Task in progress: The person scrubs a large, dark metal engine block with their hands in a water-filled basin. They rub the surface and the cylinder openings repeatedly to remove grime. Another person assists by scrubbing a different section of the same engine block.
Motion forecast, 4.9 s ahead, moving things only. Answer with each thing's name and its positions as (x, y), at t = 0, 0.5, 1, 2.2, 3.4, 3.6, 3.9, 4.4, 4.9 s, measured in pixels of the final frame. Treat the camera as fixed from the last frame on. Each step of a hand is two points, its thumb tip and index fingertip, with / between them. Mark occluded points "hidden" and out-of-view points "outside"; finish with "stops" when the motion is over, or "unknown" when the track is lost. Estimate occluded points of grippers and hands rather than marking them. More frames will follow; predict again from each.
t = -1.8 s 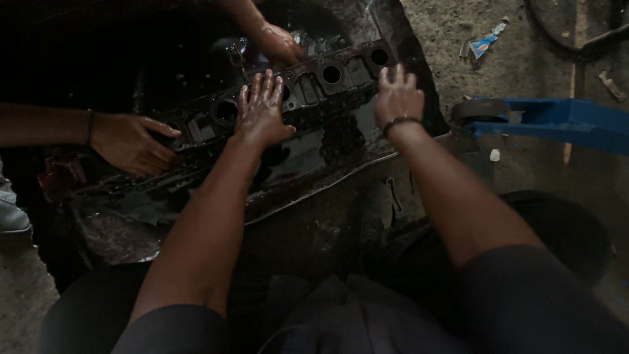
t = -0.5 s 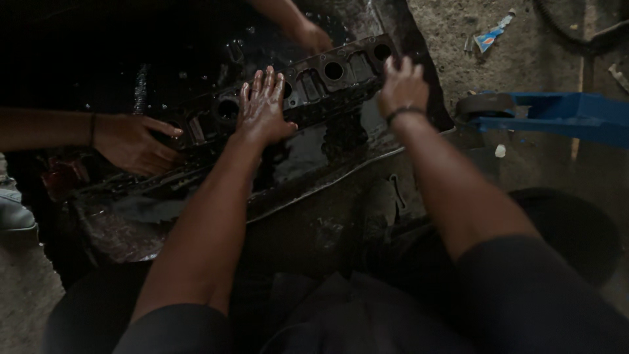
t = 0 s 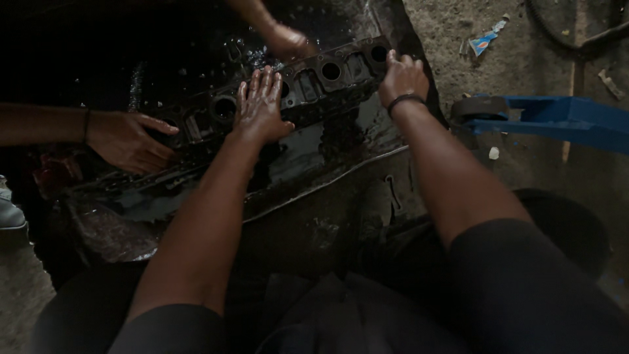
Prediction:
dark sandpaper piece: hidden hidden hidden hidden hidden hidden (356, 99) (304, 113) (259, 77)
dark scouring pad: (341, 139) (341, 139) (341, 139) (341, 139) (341, 139) (341, 139) (341, 139) (341, 139) (330, 130)
left hand: (292, 130)/(276, 72) (292, 129)/(277, 72) (293, 129)/(277, 74) (292, 130)/(278, 73) (292, 130)/(277, 72) (291, 131)/(278, 74) (287, 129)/(279, 76) (296, 111)/(287, 100) (257, 75)/(246, 71)
right hand: (392, 71)/(391, 50) (405, 80)/(392, 55) (404, 76)/(391, 64) (387, 44)/(382, 38) (401, 79)/(391, 55) (389, 83)/(390, 64) (361, 113)/(358, 101) (317, 116)/(313, 109) (323, 139)/(328, 124)

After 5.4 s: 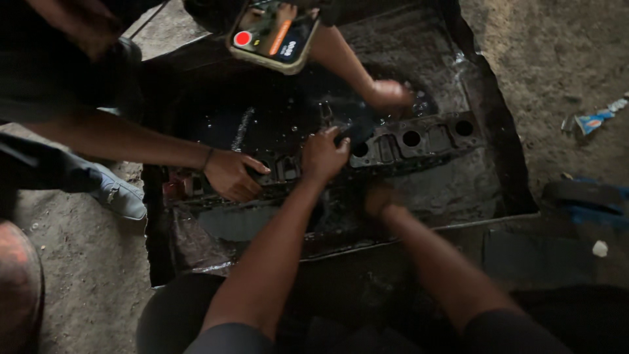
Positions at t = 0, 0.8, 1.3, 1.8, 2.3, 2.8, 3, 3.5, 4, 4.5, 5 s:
dark sandpaper piece: (355, 134) (358, 131) (363, 128) (391, 125) (404, 133) (371, 126) (366, 128) (350, 123) (351, 123) (354, 118) (353, 114)
dark scouring pad: (368, 197) (373, 200) (377, 190) (458, 133) (500, 57) (483, 95) (405, 155) (371, 196) (364, 205) (374, 204) (445, 128)
left hand: (348, 139)/(338, 128) (350, 141)/(342, 133) (352, 139)/(342, 127) (385, 134)/(383, 120) (397, 136)/(395, 124) (361, 119)/(354, 107) (353, 122)/(344, 112) (338, 122)/(324, 108) (338, 122)/(327, 111) stops
right hand: (366, 200)/(371, 194) (374, 212)/(377, 210) (369, 194)/(359, 183) (425, 97)/(429, 80) (465, 57)/(490, 38) (464, 82)/(472, 82) (386, 156)/(387, 149) (367, 202)/(368, 188) (360, 205)/(360, 189) (368, 212)/(367, 206) (430, 135)/(430, 123)

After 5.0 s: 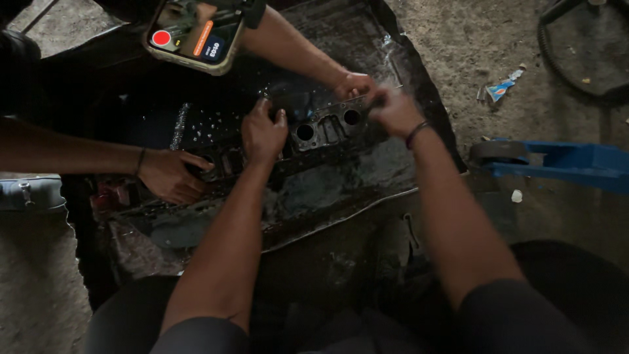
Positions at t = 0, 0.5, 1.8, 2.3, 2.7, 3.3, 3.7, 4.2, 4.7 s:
dark scouring pad: (376, 104) (396, 92) (396, 94) (405, 133) (395, 137) (397, 133) (385, 143) (409, 89) (389, 105)
right hand: (371, 116)/(369, 104) (382, 95)/(400, 82) (389, 97)/(400, 90) (408, 120)/(417, 118) (399, 132)/(404, 96) (396, 131)/(406, 95) (383, 146)/(406, 108) (398, 94)/(416, 71) (382, 99)/(396, 82)

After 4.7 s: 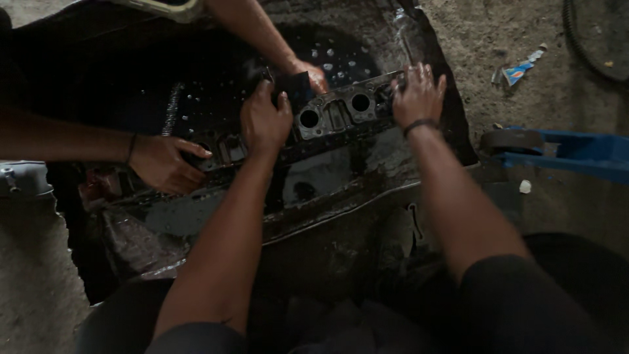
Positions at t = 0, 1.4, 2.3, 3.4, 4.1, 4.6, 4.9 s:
dark sandpaper piece: (293, 88) (289, 91) (289, 87) (292, 86) (288, 88) (286, 77) (282, 75)
dark scouring pad: (401, 88) hidden (385, 108) (385, 93) (406, 84) (309, 106) (311, 111)
left hand: (283, 92)/(271, 84) (279, 94)/(269, 86) (280, 93)/(268, 82) (281, 94)/(269, 80) (282, 95)/(272, 88) (276, 85)/(269, 80) (272, 87)/(261, 81)
right hand: (394, 81)/(409, 63) (383, 120)/(378, 93) (388, 115)/(391, 104) (376, 104)/(381, 91) (411, 93)/(421, 70) (322, 111)/(319, 84) (315, 112)/(311, 88)

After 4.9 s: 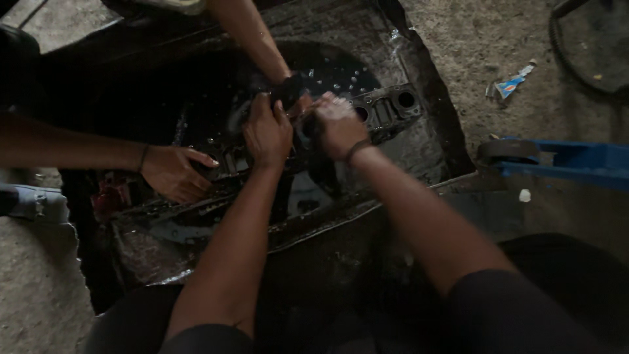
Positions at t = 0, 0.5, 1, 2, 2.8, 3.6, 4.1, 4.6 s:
dark scouring pad: (314, 125) (367, 107) (321, 126) (297, 117) hidden (313, 122) (314, 127) (317, 122)
left hand: (278, 102)/(268, 96) (275, 97)/(260, 87) (274, 98)/(263, 91) (273, 101)/(266, 98) (269, 94)/(259, 86) (278, 97)/(265, 85) (284, 98)/(275, 94) (281, 98)/(271, 89)
right hand: (319, 126)/(315, 103) (378, 102)/(375, 91) (328, 134)/(318, 121) (295, 133)/(292, 114) (274, 137)/(275, 116) (319, 128)/(310, 113) (325, 136)/(312, 120) (319, 137)/(311, 123)

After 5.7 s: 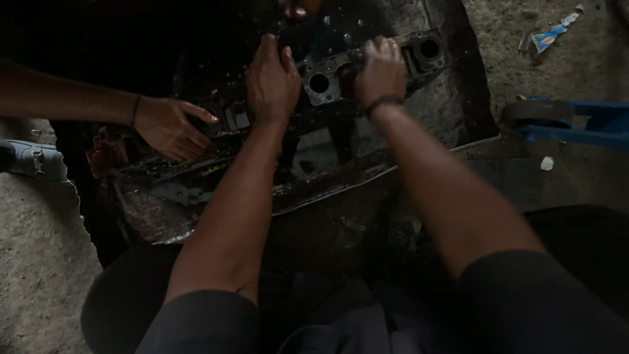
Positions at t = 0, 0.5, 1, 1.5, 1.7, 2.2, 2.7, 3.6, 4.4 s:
dark sandpaper piece: (298, 39) (294, 40) (293, 38) (292, 39) (290, 43) (287, 37) (288, 35) (269, 28) (304, 43)
dark scouring pad: (354, 75) (321, 91) (311, 86) (309, 89) (310, 95) (316, 70) (328, 100) (296, 74) (362, 148)
left hand: (285, 46)/(275, 39) (283, 49)/(273, 40) (283, 46)/(269, 32) (281, 47)/(269, 27) (280, 46)/(268, 34) (275, 45)/(265, 36) (275, 46)/(264, 39) (258, 38)/(239, 29) (291, 47)/(277, 40)
right hand: (372, 65)/(368, 47) (328, 96)/(318, 81) (324, 89)/(305, 74) (312, 94)/(302, 75) (319, 104)/(310, 84) (326, 62)/(314, 52) (335, 116)/(325, 95) (296, 75)/(294, 67) (363, 148)/(364, 141)

